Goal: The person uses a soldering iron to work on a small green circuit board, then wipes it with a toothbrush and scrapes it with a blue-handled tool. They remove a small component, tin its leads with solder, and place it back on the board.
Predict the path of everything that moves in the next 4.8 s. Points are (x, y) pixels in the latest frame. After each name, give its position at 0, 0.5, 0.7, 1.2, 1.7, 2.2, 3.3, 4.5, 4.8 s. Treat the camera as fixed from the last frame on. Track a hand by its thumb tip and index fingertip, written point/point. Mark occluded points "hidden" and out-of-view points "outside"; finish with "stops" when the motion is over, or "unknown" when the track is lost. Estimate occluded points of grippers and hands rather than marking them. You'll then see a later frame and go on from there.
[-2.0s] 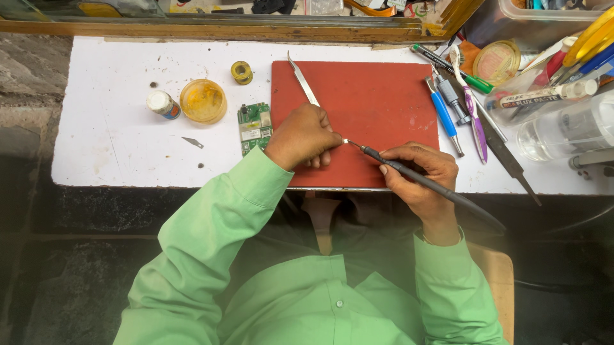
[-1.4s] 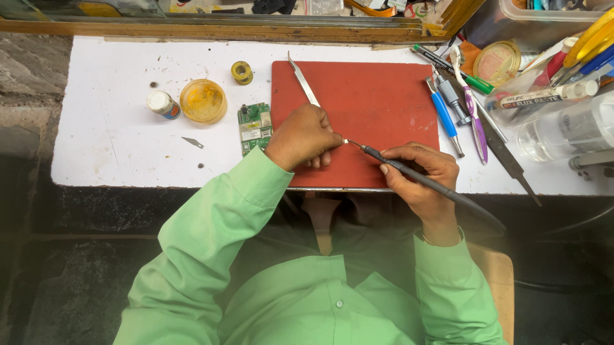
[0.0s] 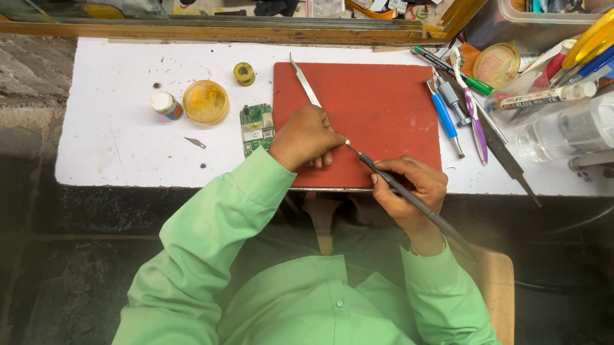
black soldering iron: (398, 187) (400, 185) (399, 186) (403, 183) (408, 173) (413, 167) (417, 157) (416, 164) (408, 167)
left hand: (341, 138)/(329, 141) (341, 138)/(330, 142) (342, 139)/(329, 142) (341, 139)/(328, 143) (341, 140)/(328, 142) (341, 140)/(329, 141) (343, 139)/(331, 140) (349, 170)/(345, 170) (346, 170)/(344, 169)
right hand: (377, 172)/(379, 162) (381, 173)/(383, 163) (380, 173)/(381, 163) (386, 171)/(389, 162) (389, 167)/(392, 156) (392, 162)/(394, 152) (391, 158)/(391, 145) (393, 159)/(396, 148) (386, 160)/(387, 152)

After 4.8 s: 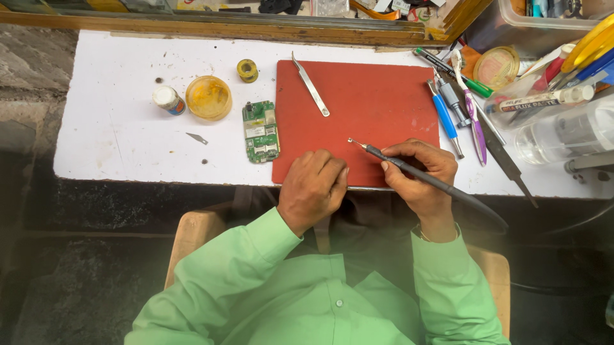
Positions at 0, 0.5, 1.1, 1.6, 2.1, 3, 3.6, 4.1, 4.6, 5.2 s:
black soldering iron: (407, 168) (406, 168) (408, 170) (407, 180) (399, 185) (404, 185) stops
left hand: (345, 170)/(343, 168) (345, 171)/(345, 167) (342, 153)/(334, 150) (346, 133)/(337, 125) (344, 140)/(336, 127) (340, 140)/(335, 129) (346, 139)/(339, 128) (347, 139)/(341, 127) unknown
right hand: (385, 160)/(387, 152) (385, 160)/(385, 151) (385, 164)/(386, 156) (388, 173)/(390, 166) (383, 174)/(385, 166) (384, 174)/(387, 166) (383, 174)/(383, 165) stops

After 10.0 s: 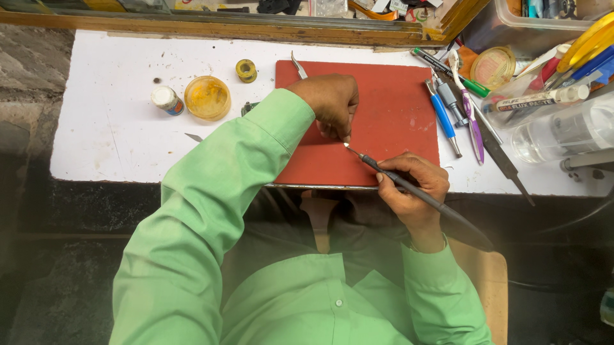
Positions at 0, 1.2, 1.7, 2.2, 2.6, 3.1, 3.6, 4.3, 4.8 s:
black soldering iron: (401, 182) (409, 179) (408, 178) (410, 180) (407, 178) (409, 178) (437, 137) (423, 115) (426, 126)
left hand: (345, 139)/(338, 129) (338, 134)/(337, 132) (340, 139)/(337, 135) (340, 140)/(337, 136) (340, 139)/(335, 136) (340, 139)/(335, 136) (351, 143)/(344, 140) (426, 108)/(420, 119) (413, 131)/(409, 133)
right hand: (383, 172)/(384, 164) (389, 170)/(391, 162) (386, 169)/(388, 161) (388, 170)/(391, 162) (384, 169)/(387, 159) (388, 169)/(389, 160) (446, 142)/(438, 126) (413, 194)/(412, 173) (428, 141)/(432, 125)

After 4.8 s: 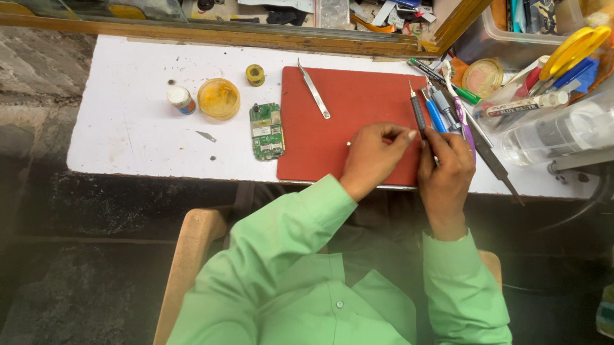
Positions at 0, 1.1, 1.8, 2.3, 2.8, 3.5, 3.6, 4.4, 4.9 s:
green circuit board: (267, 131) (267, 131) (323, 129) (344, 151) (298, 144) (312, 143) (318, 144) (342, 145) (347, 145)
left hand: (410, 133)/(407, 135) (230, 140)/(220, 129) (250, 146)/(242, 139) (336, 149)/(334, 141) (287, 143)/(284, 134) (302, 143)/(300, 133) (308, 144)/(306, 134) (337, 144)/(327, 123) (334, 134)/(324, 106)
right hand: (425, 142)/(428, 127) (298, 174)/(293, 126) (317, 174)/(334, 87) (342, 188)/(361, 115) (351, 145)/(350, 137) (370, 140)/(374, 137) (387, 140)/(390, 137) (410, 137)/(409, 131) (401, 150)/(399, 141)

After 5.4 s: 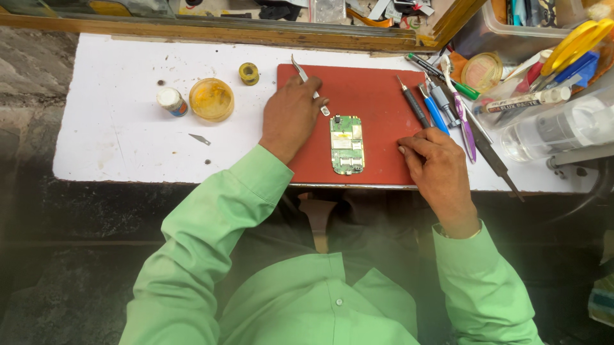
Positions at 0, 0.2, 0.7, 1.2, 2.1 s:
curved metal tweezers: (312, 88) (310, 89) (309, 83) (308, 82) (402, 155)
left hand: (323, 104)/(316, 88) (311, 104)/(314, 91) (319, 113)/(314, 96) (255, 112)/(184, 74) (292, 153)/(282, 143)
right hand: (402, 148)/(401, 140) (400, 146)/(400, 138) (400, 146)/(400, 138) (325, 91)/(328, 84) (399, 161)/(405, 146)

